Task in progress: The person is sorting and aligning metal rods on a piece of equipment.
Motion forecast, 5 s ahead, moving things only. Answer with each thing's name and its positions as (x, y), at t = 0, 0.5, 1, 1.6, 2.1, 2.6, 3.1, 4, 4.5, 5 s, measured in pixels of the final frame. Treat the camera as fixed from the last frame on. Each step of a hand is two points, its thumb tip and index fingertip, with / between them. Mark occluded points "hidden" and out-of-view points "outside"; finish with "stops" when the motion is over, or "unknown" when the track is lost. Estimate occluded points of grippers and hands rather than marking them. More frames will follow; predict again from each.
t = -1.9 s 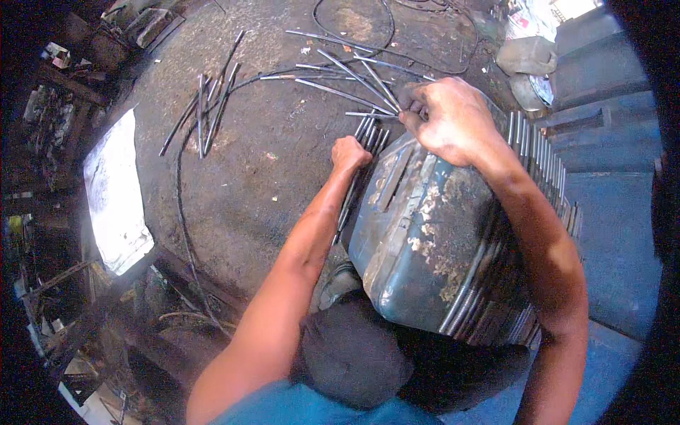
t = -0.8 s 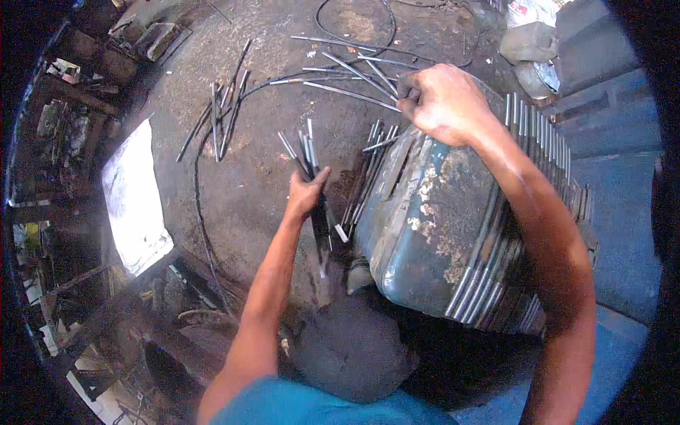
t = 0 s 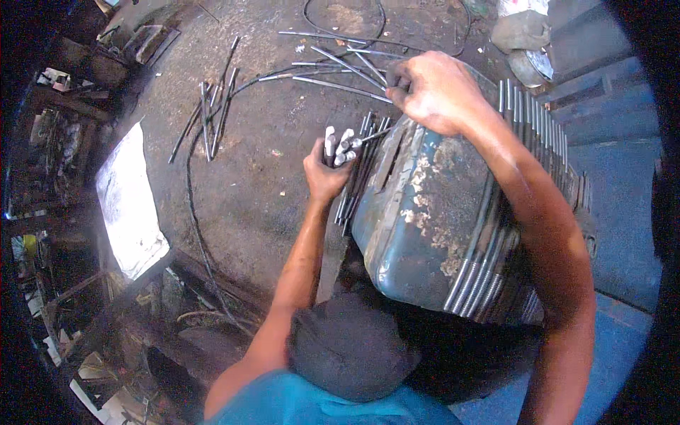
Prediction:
bundle of threaded metal rods: (337, 154) (316, 145) (322, 129) (506, 190) (441, 167) (443, 162) (453, 174) (473, 188) (435, 164) (449, 176)
threaded steel rod: hidden hidden hidden hidden (509, 172) (484, 183) (482, 188) hidden hidden hidden
left hand: (351, 153)/(337, 144) (346, 141)/(338, 149) (344, 142)/(331, 149) (549, 169)/(534, 170) (478, 127)/(469, 138) (474, 146)/(464, 153) (489, 156)/(480, 167) (501, 168)/(503, 178) (469, 119)/(468, 138) (485, 140)/(478, 159)
right hand: (399, 94)/(401, 85) (400, 93)/(403, 83) (403, 61)/(407, 54) (557, 127)/(530, 133) (515, 119)/(524, 151) (506, 146)/(506, 139) (502, 151)/(503, 149) (506, 111)/(501, 140) (501, 100)/(511, 130) (504, 126)/(504, 123)

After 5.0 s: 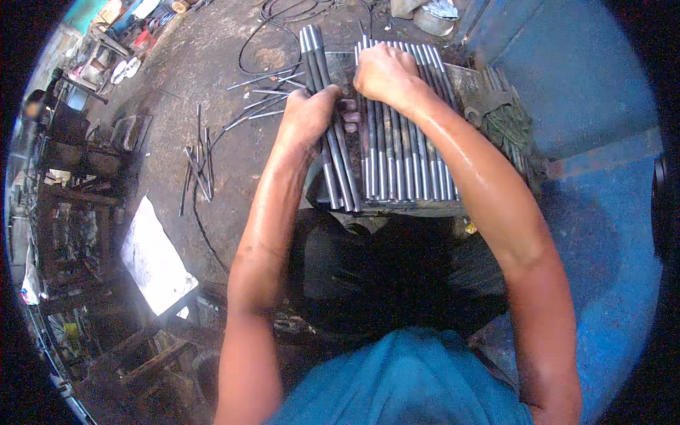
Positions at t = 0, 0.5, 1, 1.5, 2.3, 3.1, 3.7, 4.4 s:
bundle of threaded metal rods: (329, 121) (328, 122) (338, 126) (340, 117) (346, 123) (347, 124) (350, 125) (423, 107)
threaded steel rod: hidden hidden (363, 69) (453, 110) (448, 122) (444, 122) (445, 123) (463, 128)
left hand: (336, 88)/(346, 102) (335, 91)/(344, 101) (337, 80)/(359, 87) (349, 83)/(356, 92) (355, 91)/(364, 101) (359, 94)/(365, 99) (362, 95)/(368, 100) (439, 72)/(449, 83)
right hand: (365, 73)/(372, 70) (357, 75)/(368, 74) (352, 51)/(367, 68) (439, 61)/(446, 71) (439, 76)/(450, 84) (442, 81)/(443, 82) (431, 76)/(447, 83) (440, 53)/(425, 64)

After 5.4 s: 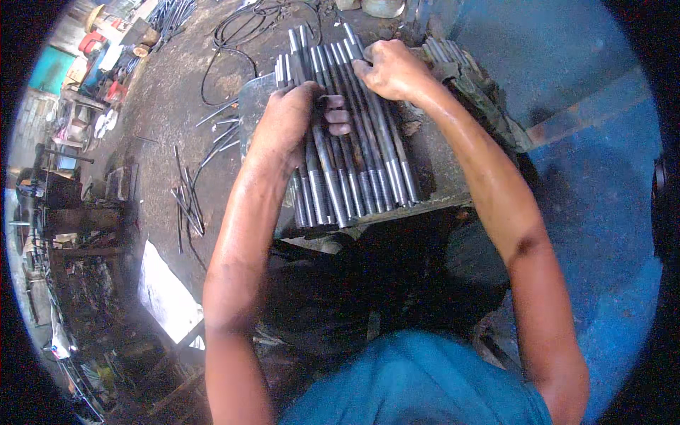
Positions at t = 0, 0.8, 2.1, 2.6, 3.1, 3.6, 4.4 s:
bundle of threaded metal rods: (318, 127) (321, 128) (298, 119) (306, 124) (312, 123) (331, 121) (308, 119)
threaded steel rod: hidden hidden (374, 92) (369, 109) (373, 119) hidden hidden
left hand: (312, 81)/(333, 95) (319, 88)/(336, 96) (295, 78)/(316, 82) (302, 79)/(321, 85) (308, 81)/(326, 85) (323, 85)/(338, 88) (311, 81)/(325, 81)
right hand: (354, 63)/(374, 65) (358, 75)/(373, 72) (353, 28)/(361, 45) (343, 54)/(363, 59) (355, 72)/(366, 70) (333, 56)/(350, 69) (334, 45)/(355, 62)

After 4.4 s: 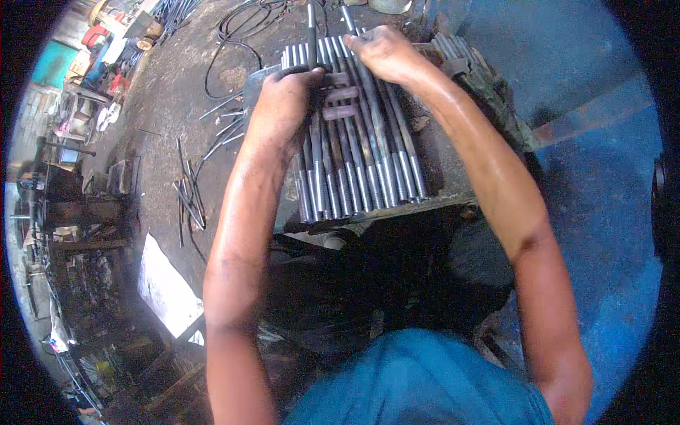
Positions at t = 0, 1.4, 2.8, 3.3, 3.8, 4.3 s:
bundle of threaded metal rods: (314, 112) (363, 124) hidden hidden hidden hidden
threaded steel rod: (371, 98) (383, 112) hidden hidden hidden hidden
left hand: (318, 73)/(332, 73) (351, 97)/(335, 91) (380, 214)/(369, 143) (368, 218)/(366, 136) (379, 220)/(370, 137) (387, 208)/(369, 139)
right hand: (341, 37)/(363, 55) (365, 58)/(373, 54) (367, 68)/(372, 61) stops

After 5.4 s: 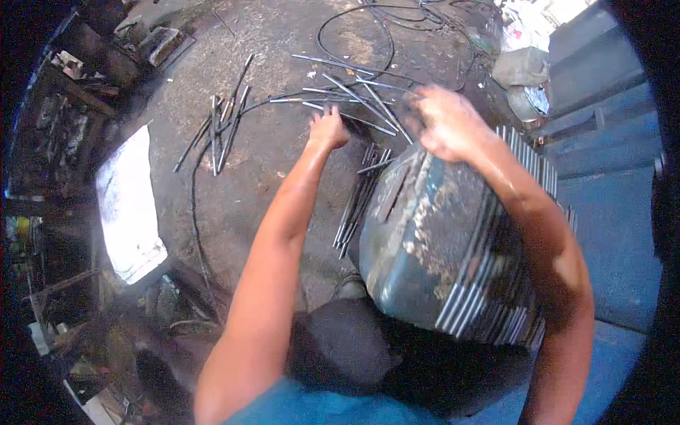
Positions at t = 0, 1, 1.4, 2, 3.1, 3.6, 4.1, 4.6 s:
bundle of threaded metal rods: (351, 106) (332, 103) (324, 108) (315, 133) (388, 96) (394, 95) (388, 95) (390, 101)
left hand: (338, 131)/(331, 108) (332, 105)/(336, 96) (328, 106)/(332, 98) (316, 131)/(318, 122) (387, 111)/(397, 77) (401, 106)/(396, 87) (398, 114)/(391, 85) (401, 121)/(393, 91)
right hand: (411, 117)/(413, 106) (409, 128)/(415, 120) (408, 124)/(414, 118) (409, 122)/(416, 120) (404, 135)/(409, 130) (404, 138)/(408, 130) (404, 136)/(410, 129) (407, 136)/(412, 126)

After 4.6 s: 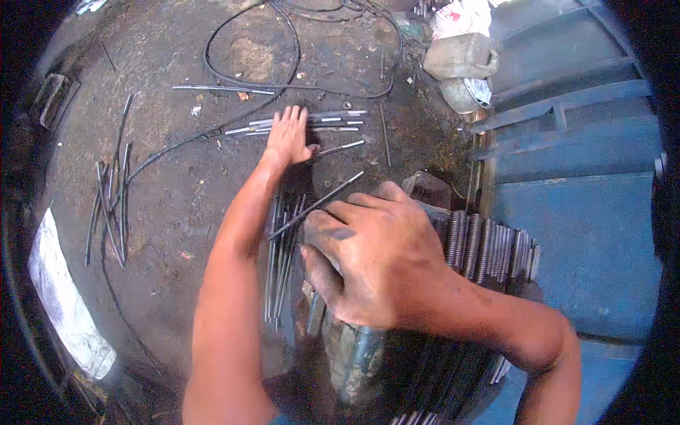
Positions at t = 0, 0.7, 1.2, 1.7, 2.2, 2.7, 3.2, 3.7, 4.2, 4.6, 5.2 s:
bundle of threaded metal rods: (300, 123) (305, 150) (285, 147) (111, 274) outside outside outside outside outside outside outside
left hand: (315, 148)/(302, 110) (306, 153)/(310, 138) (289, 151)/(288, 141) (92, 232)/(103, 225) outside outside outside outside outside outside outside/(458, 392)
right hand: (322, 259)/(328, 238) (323, 252)/(330, 229) (320, 246)/(333, 229) (427, 280)/(422, 235) (398, 373)/(382, 362) (414, 366)/(390, 354) (426, 380)/(422, 373) (428, 370)/(413, 366) (440, 371)/(427, 369) (432, 381)/(431, 379) outside

